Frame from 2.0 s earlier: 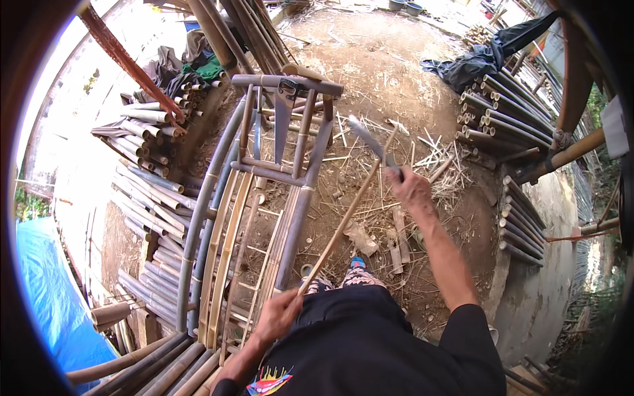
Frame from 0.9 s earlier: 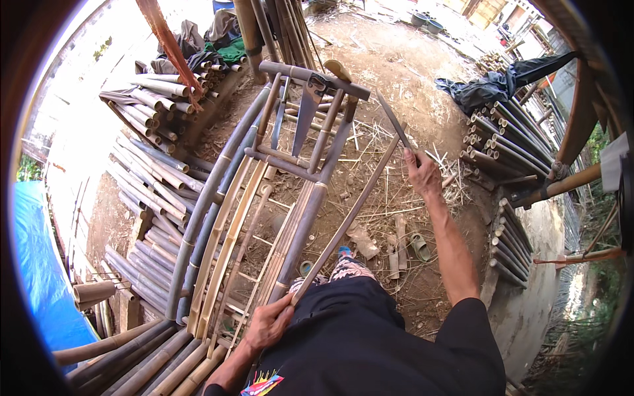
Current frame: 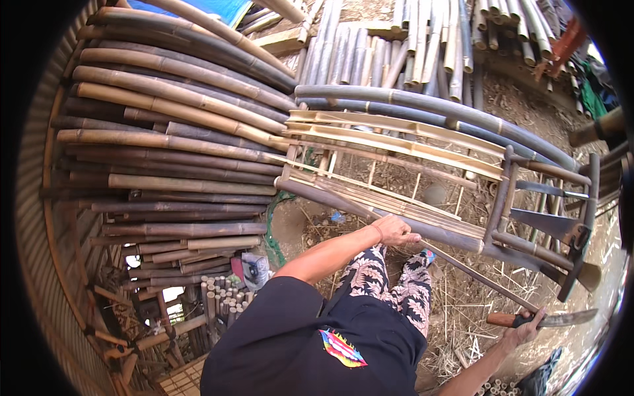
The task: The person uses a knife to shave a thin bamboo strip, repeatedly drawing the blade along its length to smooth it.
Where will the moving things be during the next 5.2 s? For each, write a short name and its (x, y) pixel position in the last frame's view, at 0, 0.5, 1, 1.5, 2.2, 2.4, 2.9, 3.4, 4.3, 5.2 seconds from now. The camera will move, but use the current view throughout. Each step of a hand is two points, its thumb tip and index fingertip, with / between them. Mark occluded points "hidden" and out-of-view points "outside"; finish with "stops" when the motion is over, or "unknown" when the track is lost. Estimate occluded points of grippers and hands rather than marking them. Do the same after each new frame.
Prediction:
large knife with wooden handle: (545, 320) (545, 289) (531, 283) (509, 265) (468, 232) (467, 231) (474, 235) (479, 229) (404, 334) (435, 298)
thin bamboo strip: (421, 242) (400, 210) (413, 210) (425, 216) (416, 211) (417, 211) (405, 204) (394, 196) hidden hidden
thin bamboo strip: (367, 186) (367, 186) (367, 186) (367, 186) (367, 186) (367, 186) (367, 186) (377, 186) (446, 179) (387, 264)
left hand: (418, 238)/(397, 238) (396, 207)/(378, 210) (408, 209)/(397, 208) (421, 213)/(411, 210) (427, 212)/(414, 211) (427, 212)/(415, 211) (417, 223)/(417, 204) (414, 200)/(412, 193) (490, 287)/(479, 271) (426, 359)/(422, 346)
right hand: (545, 309)/(542, 308) (536, 273)/(534, 277) (533, 266)/(530, 270) (506, 273)/(516, 267) (457, 249)/(469, 239) (457, 247)/(469, 238) (462, 251)/(474, 243) (481, 247)/(482, 237) (396, 337)/(406, 330) (415, 314)/(414, 317)

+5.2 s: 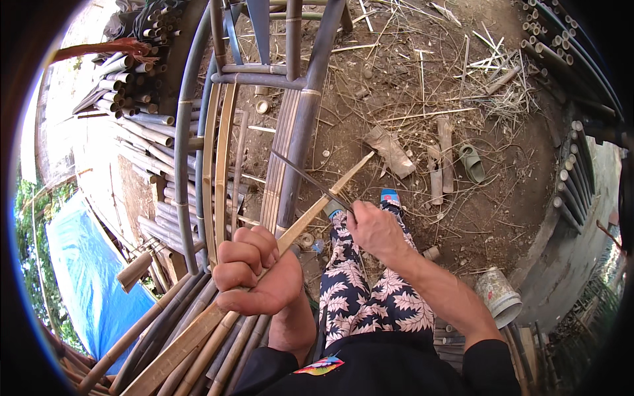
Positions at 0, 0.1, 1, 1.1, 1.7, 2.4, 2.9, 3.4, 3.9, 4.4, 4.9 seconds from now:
large knife with wooden handle: (319, 185) (320, 184) (343, 165) (364, 159) (372, 159) (436, 152) (131, 192) (170, 312) (129, 226) outside (172, 312)
thin bamboo strip: (275, 252) (273, 257) (300, 218) (308, 209) (292, 208) (303, 264) (260, 211) (233, 215) (262, 209) (316, 181) (268, 190)
left hand: (217, 307)/(257, 281) (220, 311)/(255, 279) (254, 247)/(271, 230) (250, 245)/(273, 228) (220, 229)/(243, 226) (251, 342)/(272, 337) (222, 317)/(240, 309) (203, 322)/(210, 311) (231, 364)/(230, 352) (261, 372)/(258, 362) (245, 376)/(254, 342)
right hand: (349, 214)/(358, 214) (347, 220)/(357, 220) (363, 179)/(367, 179) (375, 175)/(379, 176) (383, 179)/(383, 177) (403, 154)/(396, 161) (179, 260)/(209, 211) (190, 343)/(210, 321) (181, 299)/(231, 266) (260, 91)/(373, 93) (274, 383)/(319, 322)

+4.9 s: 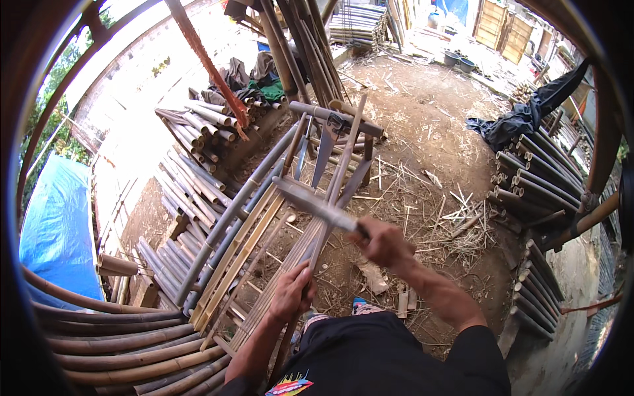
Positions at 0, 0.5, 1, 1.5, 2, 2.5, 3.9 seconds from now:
large knife with wooden handle: (325, 211) (361, 176) (374, 167) (461, 136) (327, 224) (416, 153) (454, 151)
thin bamboo strip: (322, 233) (348, 235) (346, 241) (331, 237) (331, 238) (369, 245) (374, 250)
left hand: (309, 271)/(317, 261) (325, 285)/(333, 275) (297, 318)/(307, 305) (270, 336)/(286, 331) (313, 260)/(327, 250) (292, 329)/(311, 319) (291, 338)/(301, 331)
right hand: (349, 237)/(361, 232) (374, 211)/(381, 216) (390, 200)/(397, 204) (461, 149)/(461, 167) (341, 243)/(360, 231) (422, 176)/(429, 186) (459, 169)/(459, 183)

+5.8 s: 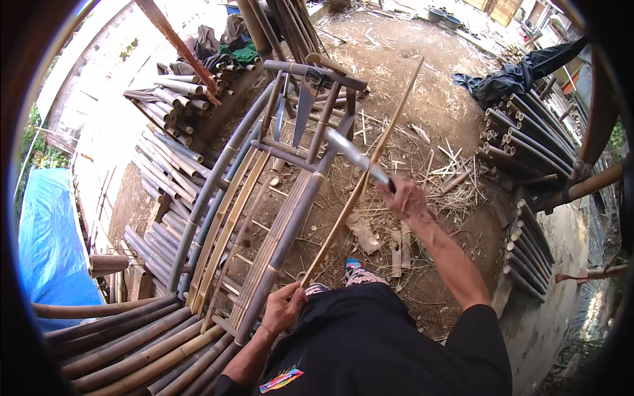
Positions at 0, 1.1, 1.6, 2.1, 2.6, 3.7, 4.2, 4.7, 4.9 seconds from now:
large knife with wooden handle: (362, 160) (424, 156) (461, 144) (338, 188) (380, 149) (453, 110) (411, 134) (341, 193) (358, 166)
thin bamboo strip: (354, 198) (353, 220) (350, 220) (349, 183) (362, 190) (370, 215) (359, 214) (345, 190) (348, 190)
left hand: (306, 286)/(309, 292) (258, 317)/(256, 321) (232, 317)/(230, 323) (324, 228)/(328, 224) (318, 261)/(324, 253) (246, 327)/(246, 340) (298, 294)/(299, 289) (332, 232)/(330, 221) (323, 249)/(323, 237)
right hand: (377, 187)/(392, 187) (429, 167)/(444, 172) (459, 161)/(469, 169) (358, 208)/(373, 211) (382, 180)/(395, 186) (464, 129)/(472, 133) (422, 158)/(426, 168) (352, 211)/(371, 208) (371, 190)/(388, 195)

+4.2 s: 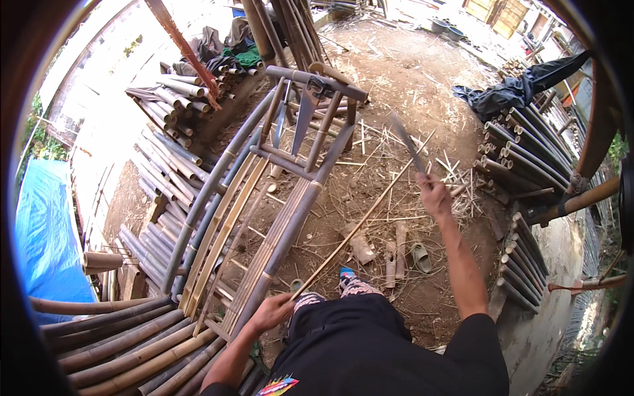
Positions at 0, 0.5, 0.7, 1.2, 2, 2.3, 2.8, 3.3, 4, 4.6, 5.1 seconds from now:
large knife with wooden handle: (412, 150) (340, 207) (359, 181) (381, 160) (407, 147) (399, 158) (379, 181) (342, 196) (377, 146) (334, 194) (392, 138)
thin bamboo strip: (357, 228) (345, 205) (348, 205) (357, 205) (367, 214) (354, 218) (342, 220) (338, 220) (349, 212) (350, 198) (360, 206)
left hand: (293, 304)/(295, 298) (330, 246)/(329, 234) (321, 262)/(321, 250) (319, 272)/(324, 267) (309, 293)/(310, 289) (276, 308)/(279, 312) (312, 266)/(320, 262) (315, 265)/(323, 257) (299, 293)/(316, 289) (335, 234)/(343, 228) (318, 271)/(327, 264)
right hand: (422, 175)/(425, 185) (351, 226)/(369, 223) (370, 206)/(387, 210) (394, 184)/(408, 188) (411, 167)/(423, 178) (414, 170)/(428, 177) (372, 194)/(374, 202) (356, 219)/(369, 219) (390, 180)/(402, 186) (366, 204)/(377, 205) (401, 170)/(407, 179)

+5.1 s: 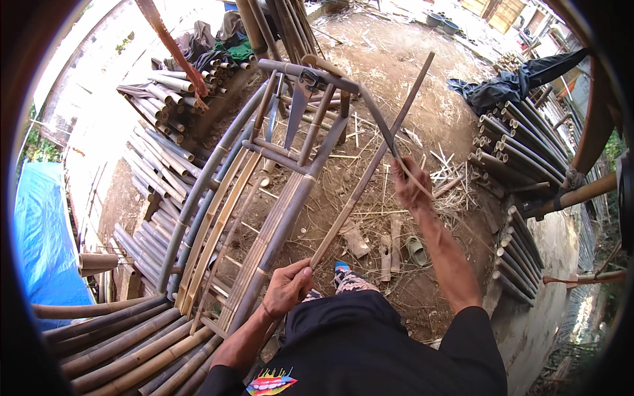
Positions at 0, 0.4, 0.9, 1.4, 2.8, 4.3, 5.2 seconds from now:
large knife with wooden handle: (384, 131) (381, 128) (317, 214) (447, 109) (385, 145) (265, 117) (299, 119)
thin bamboo strip: (353, 201) (357, 199) (340, 204) (337, 227) (363, 200) (223, 243) (250, 206)
left hand: (311, 269)/(320, 261) (314, 260)/(329, 252) (320, 235)/(324, 227) (279, 310)/(286, 302) (316, 277)/(319, 272) (223, 249)/(233, 267) (250, 202)/(253, 211)
right hand: (394, 163)/(401, 173) (398, 164)/(407, 168) (351, 217)/(366, 214) (446, 132)/(447, 153) (401, 170)/(410, 178) (258, 130)/(265, 134) (297, 138)/(300, 133)

